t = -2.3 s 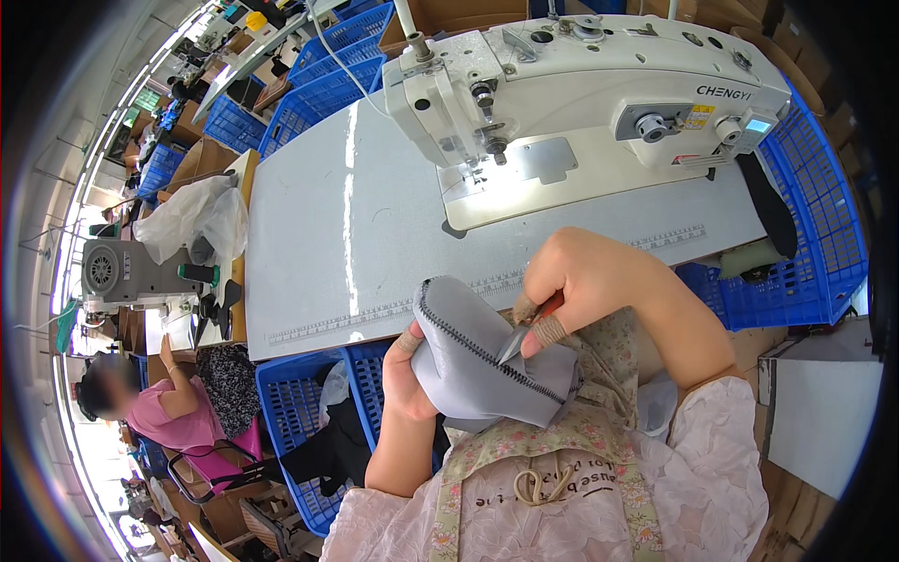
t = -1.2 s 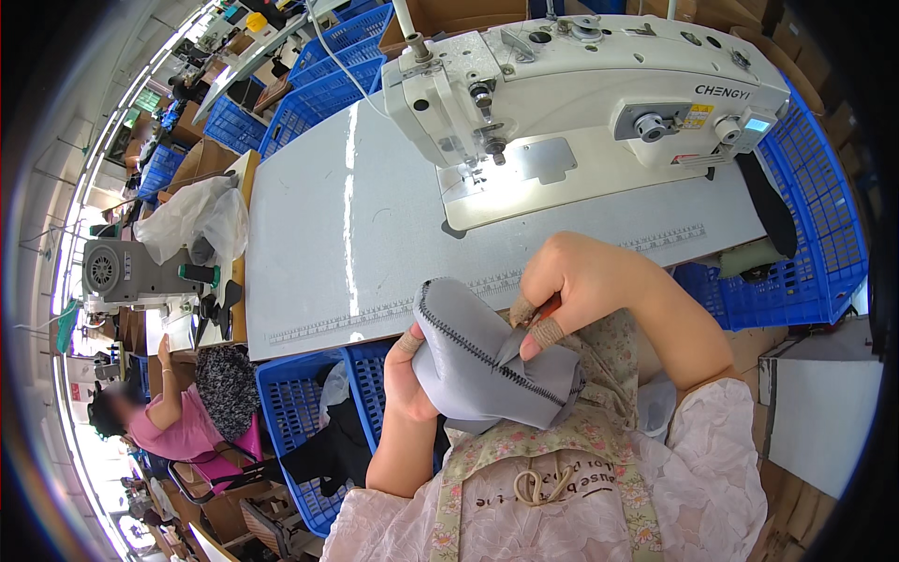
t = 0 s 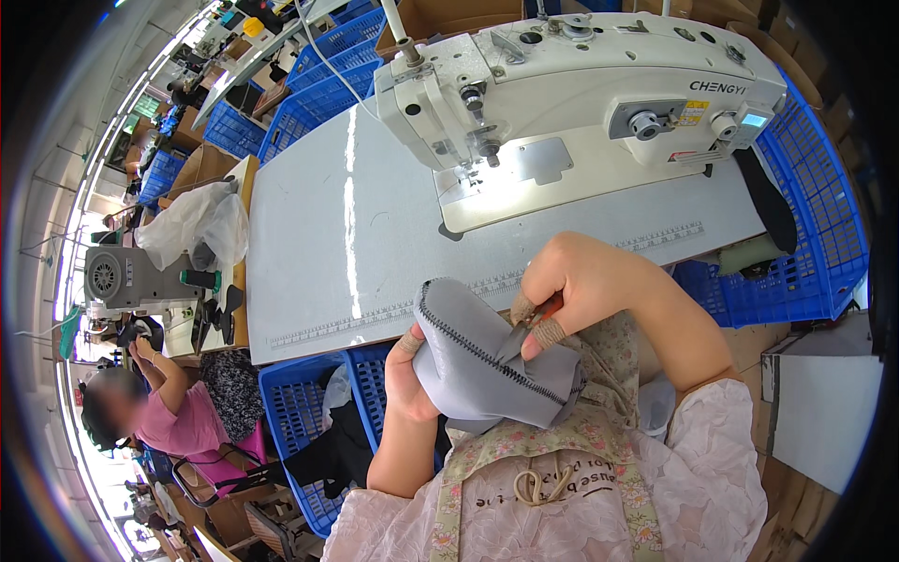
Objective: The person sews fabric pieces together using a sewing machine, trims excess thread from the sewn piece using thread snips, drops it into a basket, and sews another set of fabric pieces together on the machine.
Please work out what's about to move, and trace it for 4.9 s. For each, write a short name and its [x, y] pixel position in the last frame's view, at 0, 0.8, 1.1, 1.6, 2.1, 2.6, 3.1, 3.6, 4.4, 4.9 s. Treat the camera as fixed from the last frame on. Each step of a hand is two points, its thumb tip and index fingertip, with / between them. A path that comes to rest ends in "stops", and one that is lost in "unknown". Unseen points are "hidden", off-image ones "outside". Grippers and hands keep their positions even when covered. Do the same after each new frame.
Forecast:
gray sewn fabric bootie: [478, 364] [478, 363] [478, 362] [479, 361] [479, 360] [479, 360] [475, 356] [459, 340] [468, 360] [458, 364]
orange-handled thread snips: [527, 327] [525, 323] [528, 323] [525, 325] [527, 324] [539, 301] [547, 335] [655, 340] [622, 278] [572, 301]
right hand: [531, 358]/[524, 324] [527, 355]/[519, 323] [529, 358]/[522, 323] [527, 359]/[520, 325] [529, 361]/[519, 322] [528, 349]/[519, 308] [542, 347]/[518, 326] [623, 371]/[624, 356] [600, 290]/[591, 278] [553, 315]/[535, 299]

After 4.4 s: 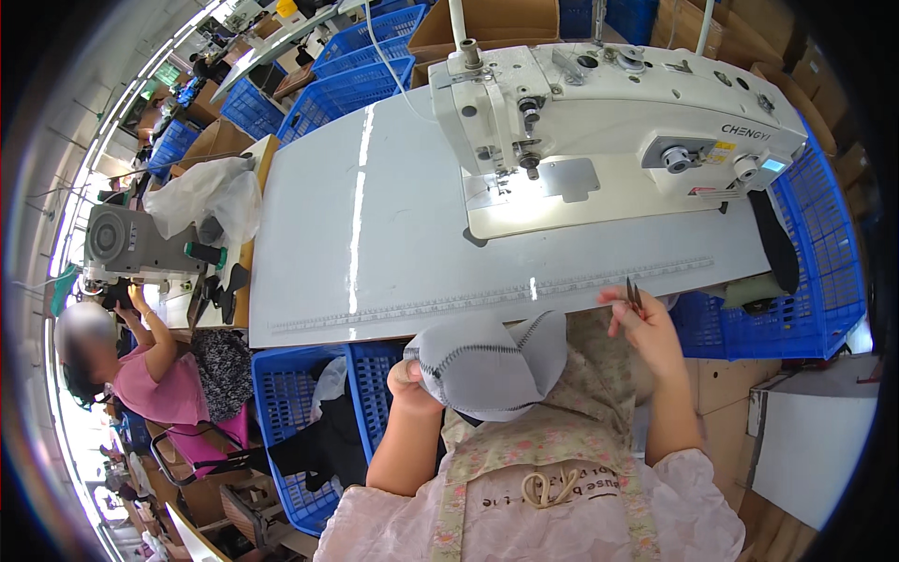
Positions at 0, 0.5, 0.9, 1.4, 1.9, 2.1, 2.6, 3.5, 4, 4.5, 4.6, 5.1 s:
gray sewn fabric bootie: [485, 365] [473, 369] [470, 341] [467, 310] [472, 290] [459, 283] [436, 292] stops
orange-handled thread snips: [635, 301] [588, 318] [606, 293] [615, 283] [624, 260] [629, 274] [494, 407] [492, 402] [501, 402] [499, 383] [499, 385] [498, 375]
left hand: [403, 374]/[439, 337] [396, 359]/[423, 333] [369, 337]/[391, 309] [347, 312]/[374, 279] [395, 321]/[423, 291] [392, 314]/[424, 287] [384, 326]/[410, 293] unknown
right hand: [614, 310]/[605, 298] [570, 329]/[552, 312] [584, 307]/[575, 313] [583, 291]/[576, 279] [596, 258]/[576, 243] [604, 290]/[578, 263] [509, 419]/[491, 379] [500, 414]/[492, 374] [510, 412]/[499, 375] [519, 391]/[510, 361] stops

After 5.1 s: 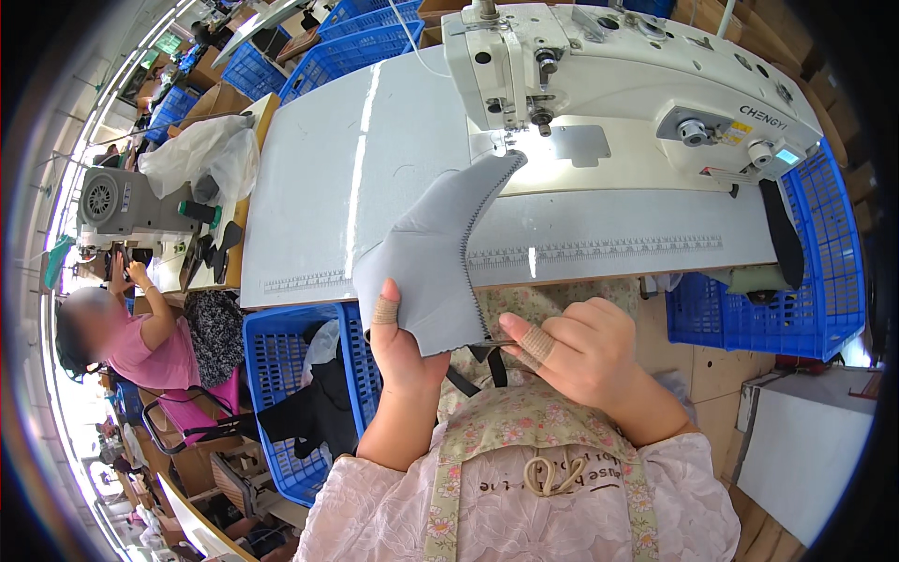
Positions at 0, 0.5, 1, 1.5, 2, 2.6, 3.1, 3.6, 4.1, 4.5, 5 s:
gray sewn fabric bootie: [431, 246] [311, 189] [435, 22] hidden hidden hidden hidden hidden hidden [516, 11] [516, 11]
orange-handled thread snips: [499, 341] [596, 229] [580, 253] [590, 234] [615, 225] [584, 231] [584, 235] [586, 238] [708, 211] [719, 218] [719, 218]
large black fabric upper piece: hidden hidden hidden hidden [356, 450] [225, 380] [411, 262] [413, 243] [401, 254] [406, 252] [399, 257]
black sole-shaped fabric piece: [784, 236] [784, 236] [784, 236] [784, 236] [784, 236] [784, 236] [784, 236] [784, 236] [784, 236] [784, 239] [797, 211]
left hand: [386, 285]/[412, 249] [309, 245]/[322, 220] [417, 43]/[431, 52] [320, 335]/[326, 333] [349, 418]/[349, 416] [209, 385]/[183, 390] [347, 332]/[357, 319] [361, 272]/[367, 248] [441, 268]/[444, 235] [444, 264]/[439, 233] [445, 266]/[451, 230]
right hand: [521, 353]/[510, 323] [571, 243]/[585, 214] [567, 262]/[579, 238] [584, 238]/[592, 212] [613, 227]/[622, 206] [580, 237]/[591, 216] [565, 244]/[578, 220] [565, 245]/[578, 221] [695, 218]/[702, 202] [767, 217]/[772, 216] [812, 228]/[811, 222]

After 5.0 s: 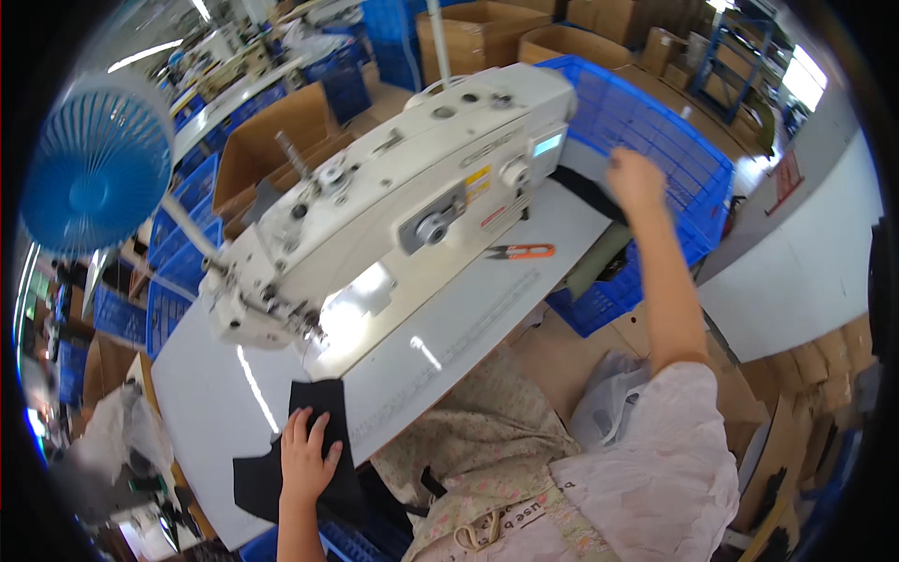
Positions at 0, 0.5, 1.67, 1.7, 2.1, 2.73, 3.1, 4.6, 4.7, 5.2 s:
large black fabric upper piece: [302, 461] [330, 469] [347, 446] [346, 447] [348, 443] stops
black sole-shaped fabric piece: [593, 169] [427, 341] [428, 296] [423, 296] [410, 300] [408, 297] [408, 297] [394, 299] stops
left hand: [338, 446]/[323, 419] [350, 426]/[332, 403] [357, 389]/[334, 355] [357, 389]/[334, 355] [359, 389]/[337, 354] [354, 377]/[335, 343] stops
right hand: [616, 168]/[613, 163] [473, 334]/[456, 320] [377, 333]/[369, 318] [379, 337]/[371, 322] [366, 348]/[348, 339] [365, 340]/[359, 334] [363, 337]/[359, 330] [485, 259]/[498, 222] stops

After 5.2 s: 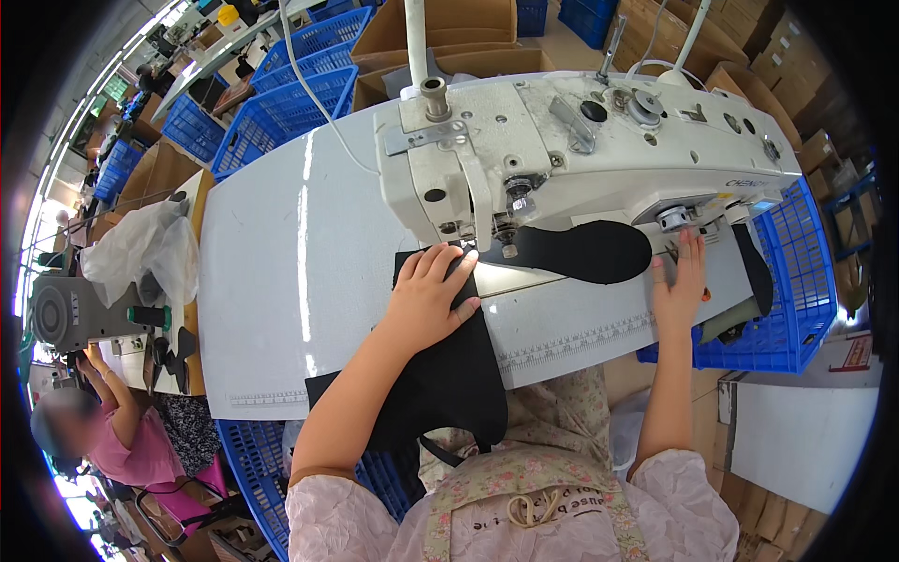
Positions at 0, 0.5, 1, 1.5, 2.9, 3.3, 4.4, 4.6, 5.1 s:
large black fabric upper piece: [435, 368] [424, 371] [417, 353] [401, 342] [398, 306] [390, 291] [379, 264] [375, 259] [377, 249]
black sole-shaped fabric piece: [566, 250] [577, 253] [574, 278] [530, 308] [514, 294] [512, 281] [505, 251] stops
left hand: [478, 299]/[474, 255] [484, 307]/[467, 263] [483, 301]/[466, 259] [486, 321]/[470, 270] [466, 374]/[474, 351] [460, 356]/[468, 333] [450, 307]/[459, 287] [450, 299]/[457, 280] [426, 300]/[430, 281]
right hand: [658, 257]/[684, 231] [513, 257]/[507, 245] [503, 263]/[509, 254] [503, 292]/[504, 272] [537, 357]/[514, 334] [527, 335]/[508, 315] [517, 284]/[497, 266] [512, 280]/[494, 261] [537, 276]/[507, 264]

